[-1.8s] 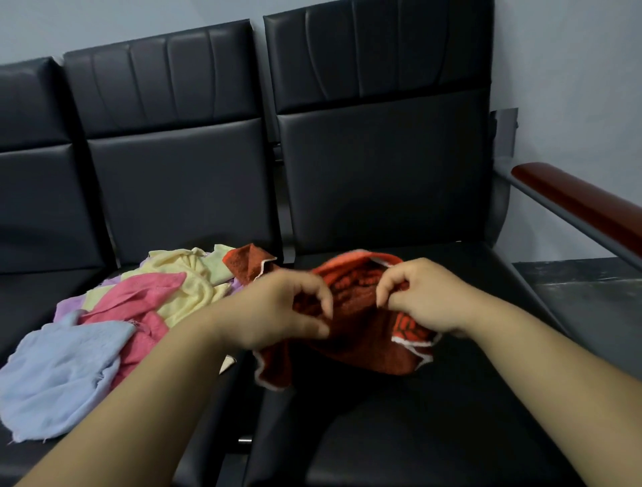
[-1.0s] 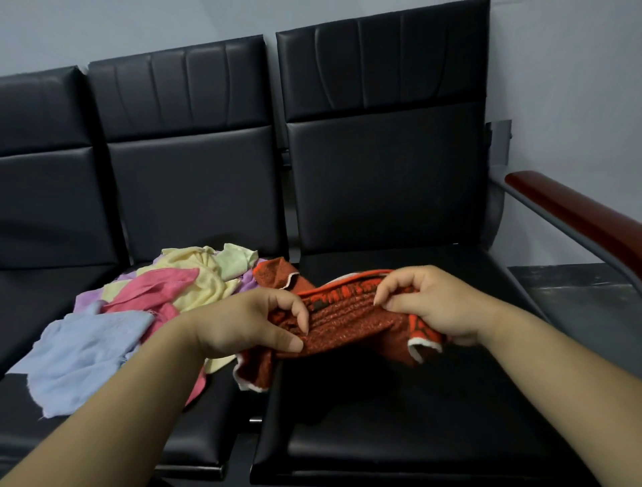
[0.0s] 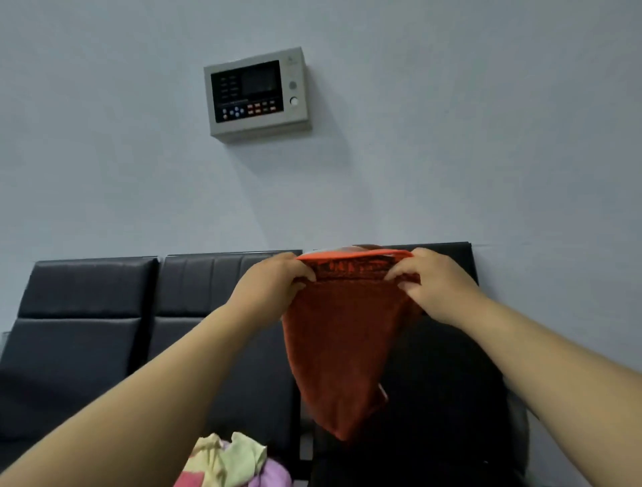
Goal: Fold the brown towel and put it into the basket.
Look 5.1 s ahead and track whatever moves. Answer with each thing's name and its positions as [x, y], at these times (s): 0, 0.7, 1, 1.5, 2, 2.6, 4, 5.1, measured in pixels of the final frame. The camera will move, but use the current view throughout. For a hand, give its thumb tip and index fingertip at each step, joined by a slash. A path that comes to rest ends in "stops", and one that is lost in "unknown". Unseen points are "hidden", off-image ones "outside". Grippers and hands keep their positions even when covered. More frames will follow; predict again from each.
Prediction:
brown towel with orange leaf border: [343, 336] outside outside outside outside outside [382, 436] outside
left hand: [300, 286]/[314, 280] outside outside outside outside outside [284, 369]/[287, 367] outside
right hand: [398, 286]/[383, 282] outside outside outside outside outside [483, 366]/[472, 357] outside

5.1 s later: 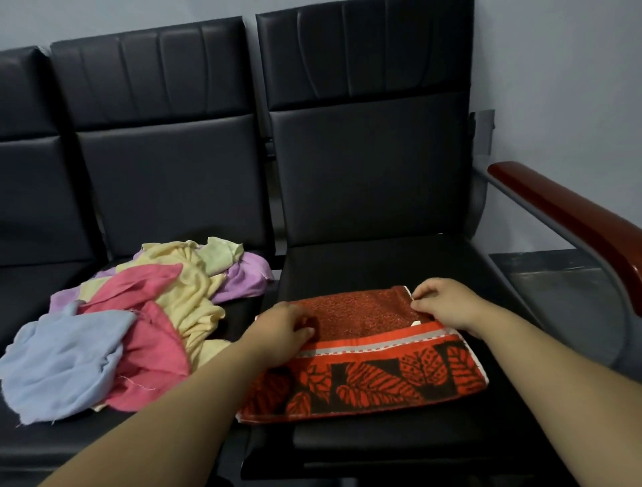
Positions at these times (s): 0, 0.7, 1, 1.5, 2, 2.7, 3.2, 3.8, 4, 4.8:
brown towel with orange leaf border: [366, 353] [371, 349] [361, 351] [359, 352] [353, 326] [361, 324] [353, 312] [350, 300] [354, 301] [367, 366]
left hand: [312, 330]/[314, 315] [334, 320]/[331, 303] [315, 353]/[323, 328] [276, 345]/[284, 330] [263, 294]/[269, 290] [360, 335]/[352, 321] [355, 364]/[359, 342] [319, 330]/[323, 323] [318, 318]/[318, 313] [313, 320]/[322, 322]
right hand: [409, 305]/[407, 299] [414, 289]/[412, 280] [426, 346]/[413, 325] [430, 317]/[419, 304] [416, 268]/[409, 257] [397, 310]/[387, 298] [393, 365]/[389, 348] [403, 341]/[396, 325] [405, 310]/[398, 303] [384, 313]/[379, 308]

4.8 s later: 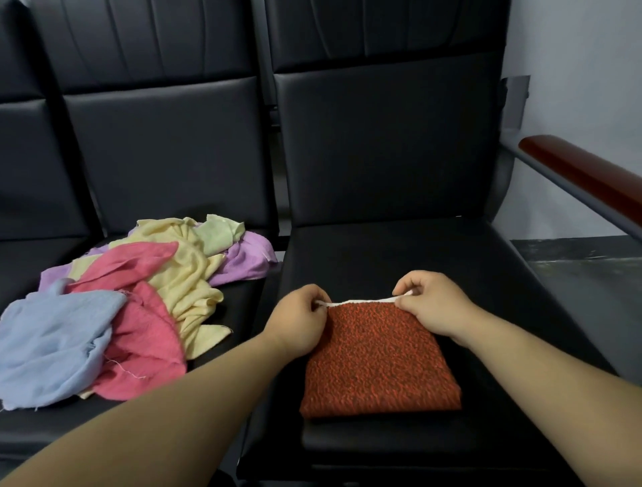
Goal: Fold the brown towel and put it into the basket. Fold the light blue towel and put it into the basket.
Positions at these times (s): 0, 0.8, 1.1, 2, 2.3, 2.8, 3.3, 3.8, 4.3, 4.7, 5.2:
brown towel with orange leaf border: [377, 359] [381, 301] [372, 294] [390, 322] [389, 319] [387, 317] [388, 323] outside outside outside outside
left hand: [319, 307]/[329, 310] [373, 344]/[365, 302] [355, 344]/[357, 296] [340, 304]/[335, 284] [338, 308]/[343, 272] [345, 308]/[360, 299] [349, 318]/[359, 304] outside outside outside outside
right hand: [398, 302]/[393, 297] [396, 293]/[397, 279] [394, 330]/[380, 296] [420, 310]/[416, 286] [415, 300]/[418, 283] [414, 306]/[408, 301] [409, 314]/[404, 306] outside outside outside outside

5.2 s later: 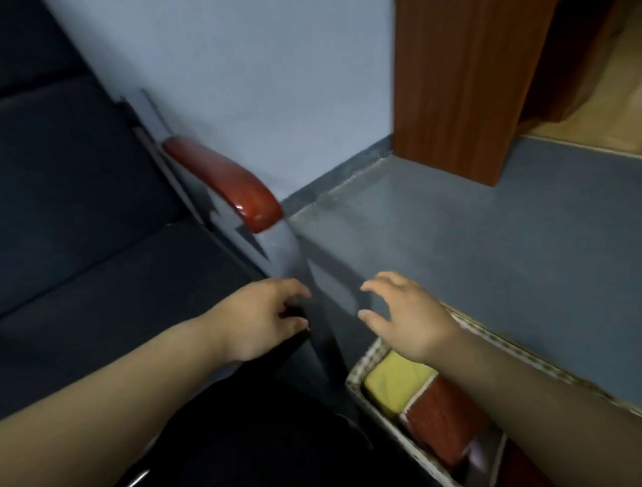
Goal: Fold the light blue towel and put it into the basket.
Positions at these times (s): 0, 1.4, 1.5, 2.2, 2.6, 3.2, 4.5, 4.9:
light blue towel: hidden outside outside outside [8, 382] [3, 351] outside outside
left hand: [305, 323]/[310, 294] outside outside [7, 458]/[37, 412] [18, 432]/[24, 395] outside/[2, 421] outside outside
right hand: [358, 312]/[362, 289] outside outside [65, 383]/[74, 356] [90, 335]/[106, 303] [41, 375]/[48, 356] [40, 331]/outside outside

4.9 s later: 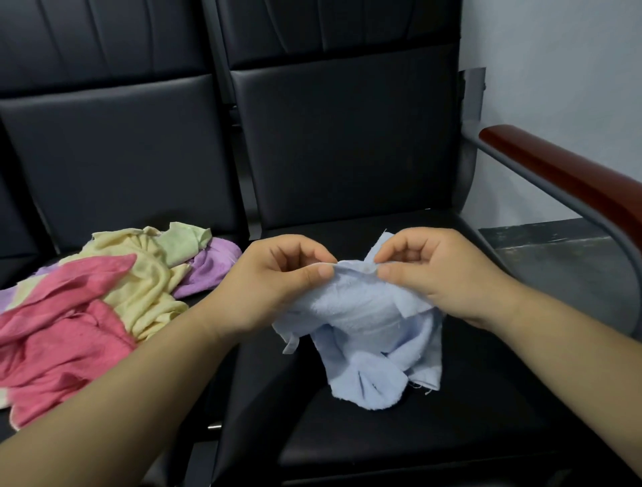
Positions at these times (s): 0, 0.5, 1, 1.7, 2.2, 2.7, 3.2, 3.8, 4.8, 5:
light blue towel: [363, 321] [362, 325] [368, 324] [357, 316] [357, 311] [359, 315] [354, 309] [365, 323] [357, 23] [326, 83]
left hand: [329, 270]/[330, 271] [322, 266]/[325, 269] [325, 288]/[331, 281] [295, 296]/[305, 296] [308, 309]/[309, 303] [317, 312]/[320, 298] [312, 245]/[322, 239] [322, 256]/[327, 254] unknown
right hand: [375, 271]/[375, 264] [376, 284]/[351, 295] [369, 269]/[358, 262] [381, 274]/[376, 287] [391, 254]/[380, 271] [403, 261]/[388, 277] [390, 274]/[377, 286] [395, 316]/[390, 318] unknown

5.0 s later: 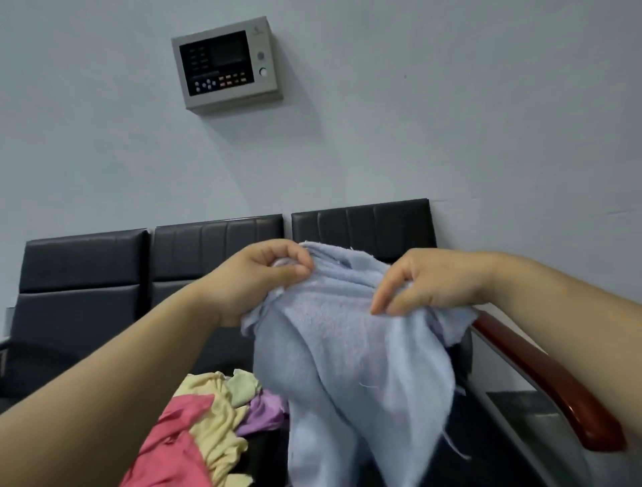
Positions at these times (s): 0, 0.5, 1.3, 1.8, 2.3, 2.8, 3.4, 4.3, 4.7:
light blue towel: [356, 356] [352, 388] [348, 325] outside outside outside outside outside outside
left hand: [307, 275]/[309, 271] [290, 337]/[298, 330] [294, 347]/[310, 342] outside/[328, 482] [317, 450]/[323, 439] [297, 481]/[300, 478] [284, 483]/[286, 479] [287, 470]/[291, 472] [290, 470]/[290, 467]
right hand: [389, 315]/[373, 317] [389, 354]/[375, 350] [405, 331]/[387, 338] [422, 485]/[401, 474] [407, 447]/[400, 434] [406, 461]/[425, 465] outside/[408, 484] [424, 436]/[414, 436] [422, 446]/[410, 429]

